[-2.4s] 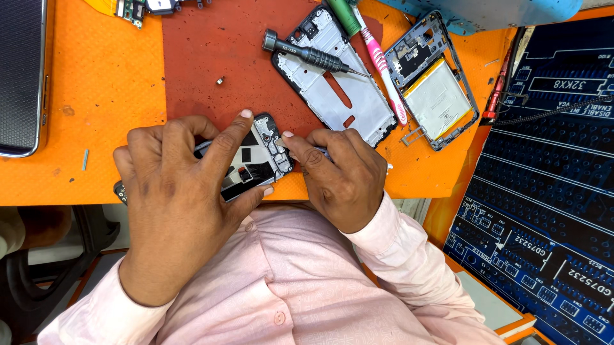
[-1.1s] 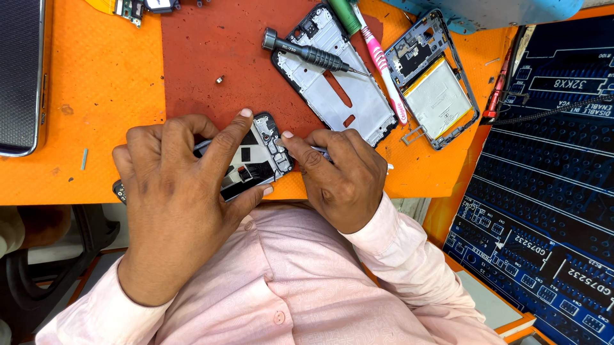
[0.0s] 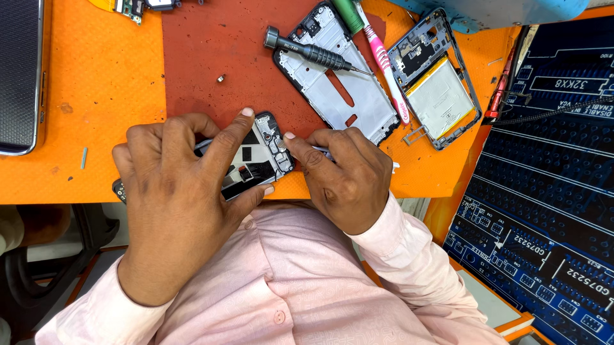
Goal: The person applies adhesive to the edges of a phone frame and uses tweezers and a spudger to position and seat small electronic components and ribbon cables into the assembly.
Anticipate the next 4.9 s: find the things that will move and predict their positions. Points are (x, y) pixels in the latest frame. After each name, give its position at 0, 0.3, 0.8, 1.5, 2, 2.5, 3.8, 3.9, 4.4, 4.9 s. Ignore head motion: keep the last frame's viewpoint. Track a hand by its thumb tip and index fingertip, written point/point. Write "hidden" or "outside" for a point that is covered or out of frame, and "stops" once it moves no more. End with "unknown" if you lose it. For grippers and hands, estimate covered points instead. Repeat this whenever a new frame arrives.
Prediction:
white utility knife: (339, 155) (339, 155) (341, 154) (339, 156) (337, 159) (336, 161) (334, 165) stops
right hand: (309, 155)/(289, 133) (312, 156)/(289, 134) (309, 155)/(288, 136) (308, 158)/(285, 136) (302, 158)/(288, 138) (304, 161)/(288, 136) (309, 168)/(287, 134) stops

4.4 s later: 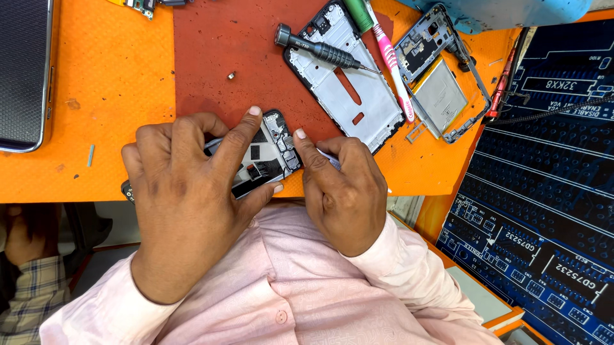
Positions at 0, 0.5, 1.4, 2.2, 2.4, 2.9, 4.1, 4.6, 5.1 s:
opened phone chassis with black and silver internals: (213, 164) (213, 167) (212, 168) (195, 162) (191, 162) (193, 161) (193, 161) (194, 162) (199, 163)
white utility knife: (340, 165) (337, 166) (335, 166) (343, 164) (363, 152) (347, 149) (345, 142) (346, 145) (347, 148)
left hand: (268, 195)/(254, 117) (268, 191)/(253, 117) (267, 191)/(253, 117) (252, 193)/(254, 120) stops
right hand: (317, 169)/(296, 132) (315, 167)/(296, 133) (316, 170)/(294, 131) (316, 165)/(304, 144) (338, 170)/(322, 157) (310, 160)/(304, 149) (315, 158)/(298, 145) (310, 158)/(296, 142) (299, 157)/(298, 143)

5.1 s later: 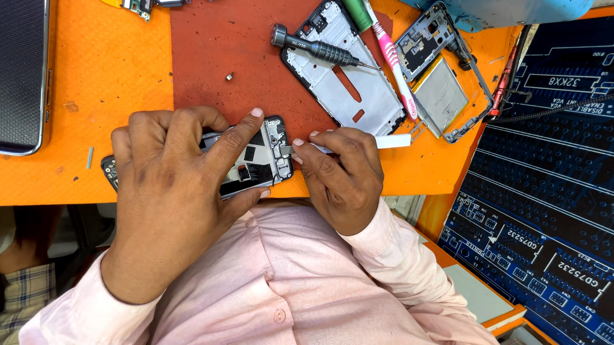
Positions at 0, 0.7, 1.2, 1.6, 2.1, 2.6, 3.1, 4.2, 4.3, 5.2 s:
white utility knife: (346, 146) (345, 145) (345, 143) (345, 145) (345, 148) (346, 149) (345, 153) (345, 155) stops

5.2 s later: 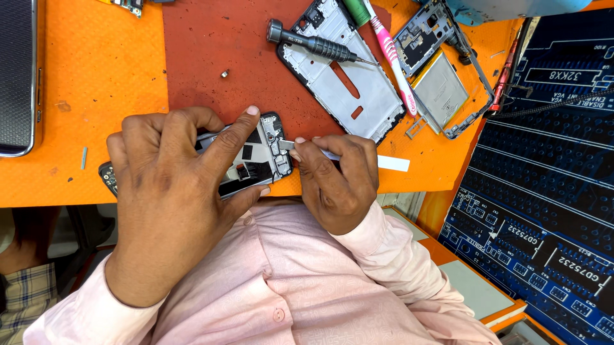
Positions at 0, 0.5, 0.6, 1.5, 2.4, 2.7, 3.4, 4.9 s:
opened phone chassis with black and silver internals: (198, 162) (199, 164) (198, 163) (197, 164) (188, 159) (188, 159) (190, 163) (210, 160)
white utility knife: (344, 156) (346, 157) (346, 157) (359, 164) (361, 156) (354, 153) (347, 152) (442, 47)
left hand: (258, 196)/(253, 116) (257, 196)/(254, 117) (257, 196)/(254, 117) (255, 196)/(250, 117) (248, 194)/(248, 116) (249, 192)/(246, 117) (249, 193)/(246, 118) (248, 204)/(241, 119)
right hand: (298, 153)/(299, 140) (299, 153)/(300, 141) (300, 152)/(300, 141) (314, 158)/(321, 149) (324, 162)/(310, 143) (326, 166)/(305, 143) (319, 157)/(300, 134) (397, 102)/(397, 67)

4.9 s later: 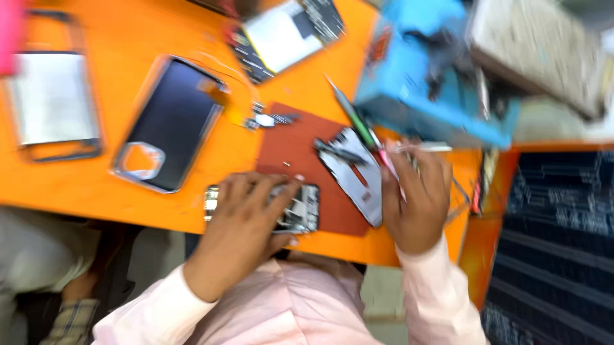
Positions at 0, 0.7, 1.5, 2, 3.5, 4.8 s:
opened phone chassis with black and silver internals: (262, 208) (245, 194) (245, 194) (245, 194) (247, 202) (248, 200)
white utility knife: (414, 148) (398, 132) stops
metal tweezers: hidden outside outside hidden (337, 257) (327, 256)
left hand: (286, 237)/(293, 178) outside outside unknown
right hand: (385, 175)/(383, 155) (388, 274)/(381, 285) (346, 209)/(336, 201) (317, 268)/(320, 240) (328, 235)/(328, 225) (316, 233)/(317, 222)

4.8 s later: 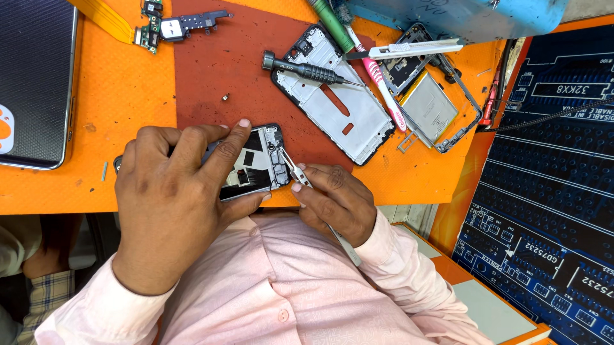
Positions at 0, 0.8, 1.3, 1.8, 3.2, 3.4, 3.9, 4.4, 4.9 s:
metal tweezers: (319, 206) (317, 204) (316, 204) (317, 206) (319, 209) (318, 209) (318, 207) (331, 198) (336, 197)
right hand: (299, 197)/(298, 187) (299, 191)/(296, 183) (299, 190)/(295, 183) (298, 192)/(295, 183) (298, 191)/(293, 183) (298, 191)/(294, 184) (297, 191)/(292, 182) (310, 184)/(303, 179) (315, 186)/(307, 181)

